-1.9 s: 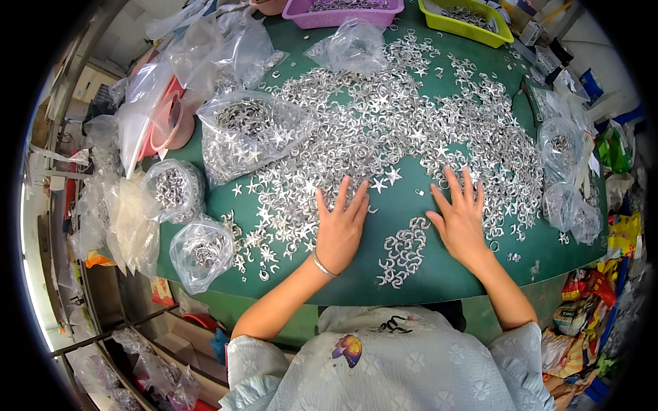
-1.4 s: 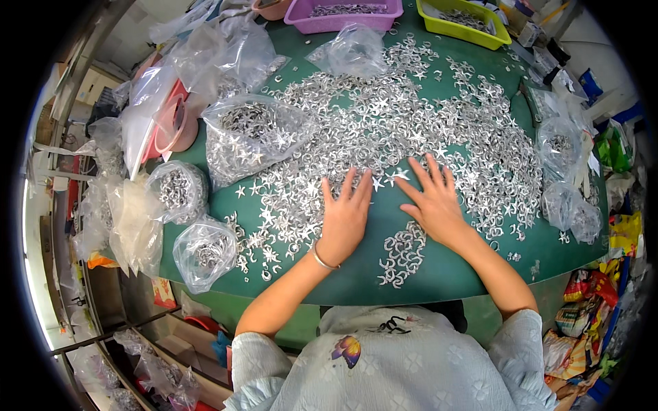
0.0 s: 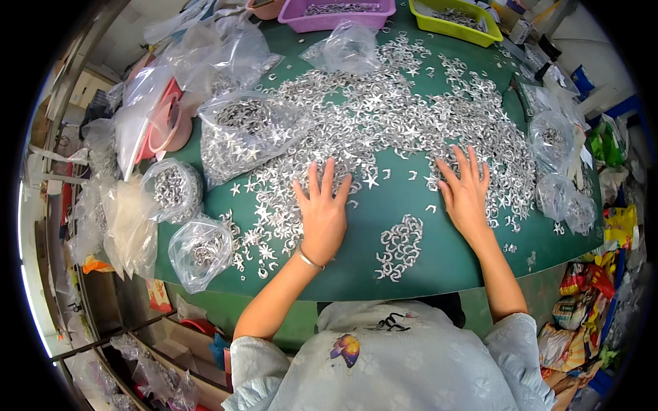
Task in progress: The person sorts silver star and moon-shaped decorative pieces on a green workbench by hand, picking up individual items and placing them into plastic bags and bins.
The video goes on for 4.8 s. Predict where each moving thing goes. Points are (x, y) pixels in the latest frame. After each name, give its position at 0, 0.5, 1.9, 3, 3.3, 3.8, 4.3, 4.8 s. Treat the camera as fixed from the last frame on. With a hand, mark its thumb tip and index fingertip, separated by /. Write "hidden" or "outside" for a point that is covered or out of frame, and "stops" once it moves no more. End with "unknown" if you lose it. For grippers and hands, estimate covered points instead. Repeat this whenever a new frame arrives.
large heap of silver stars and moons: (365, 132) (377, 127) stops
left hand: (337, 200)/(347, 178) (415, 251)/(425, 228) (412, 191)/(431, 169) (391, 187)/(411, 168) (400, 216)/(423, 197) (384, 200)/(404, 178) (396, 180)/(405, 175) (403, 222)/(418, 213)
right hand: (440, 183)/(440, 162) (453, 194)/(465, 163) (443, 176)/(451, 153) (452, 203)/(461, 181) (425, 230)/(435, 191) (439, 225)/(443, 192) (429, 239)/(432, 204) (446, 226)/(442, 199)

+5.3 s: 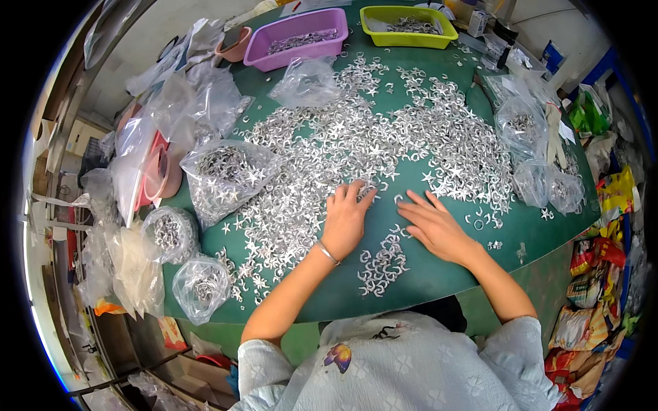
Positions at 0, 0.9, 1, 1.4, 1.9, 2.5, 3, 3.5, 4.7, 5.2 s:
large heap of silver stars and moons: (355, 146) (355, 146) (355, 146) (355, 146) (355, 146) (355, 146) (355, 146) (342, 146) (340, 149) (342, 144)
left hand: (359, 209)/(372, 192) (304, 193)/(308, 178) (310, 197)/(317, 184) (389, 270)/(395, 249) (390, 248)/(398, 236) outside/(205, 409) (335, 252)/(325, 233) (365, 249)/(368, 226) (284, 231)/(278, 220) (289, 217)/(284, 208)
right hand: (409, 232)/(401, 210) (403, 197)/(400, 180) (397, 200)/(396, 185) (330, 323)/(300, 287) (346, 312)/(319, 301) (346, 225)/(334, 213) (375, 200)/(369, 184) (352, 218)/(337, 204) (324, 199)/(315, 184) (323, 216)/(306, 201)

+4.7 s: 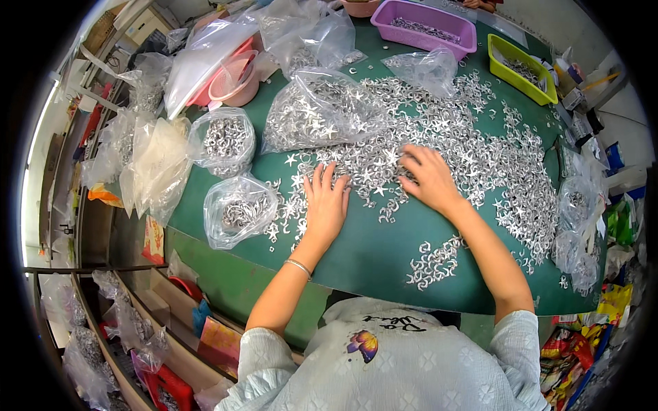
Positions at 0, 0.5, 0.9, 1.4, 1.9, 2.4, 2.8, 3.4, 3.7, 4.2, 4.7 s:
small pile of silver moon pieces: (435, 263) (435, 263) (435, 263) (435, 263) (435, 263) (435, 263) (435, 263) (426, 260) (444, 261) (473, 266) (507, 262)
large heap of silver stars and moons: (424, 142) (429, 141) (432, 133) (448, 151) (448, 151) (448, 151) (448, 151) (449, 151) (456, 151) (456, 153) (451, 155)
left hand: (346, 190)/(346, 177) (355, 180)/(355, 169) (351, 184)/(353, 171) (304, 292)/(310, 291) (309, 334)/(311, 336) (323, 308)/(328, 312) (379, 301)/(387, 295) (453, 262)/(463, 246) (442, 283)/(454, 271) (434, 279)/(446, 260) (433, 234)/(461, 225)
right hand: (402, 178)/(402, 162) (393, 193)/(385, 173) (433, 168)/(432, 150) (492, 312)/(486, 318) (424, 328)/(421, 330) (441, 312)/(439, 313) (467, 319)/(462, 313) (471, 225)/(495, 205) (451, 208)/(456, 189) (450, 237)/(465, 215) (474, 255)/(489, 232)

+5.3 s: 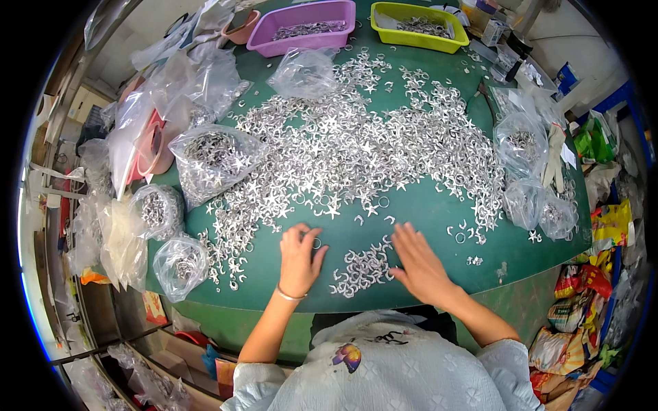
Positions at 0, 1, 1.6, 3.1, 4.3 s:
silver ring piece: (317, 244) (301, 231) stops
silver ring piece: (383, 201) (383, 201) (414, 215) hidden hidden
left hand: (322, 248)/(320, 231) (381, 258)/(385, 239) (370, 259)/(381, 238) (361, 247)/(365, 235) (383, 252)/(393, 233)
right hand: (392, 268)/(397, 234) (399, 198)/(401, 173) (417, 226)/(414, 211) (405, 258)/(401, 232) (413, 239)/(407, 216)

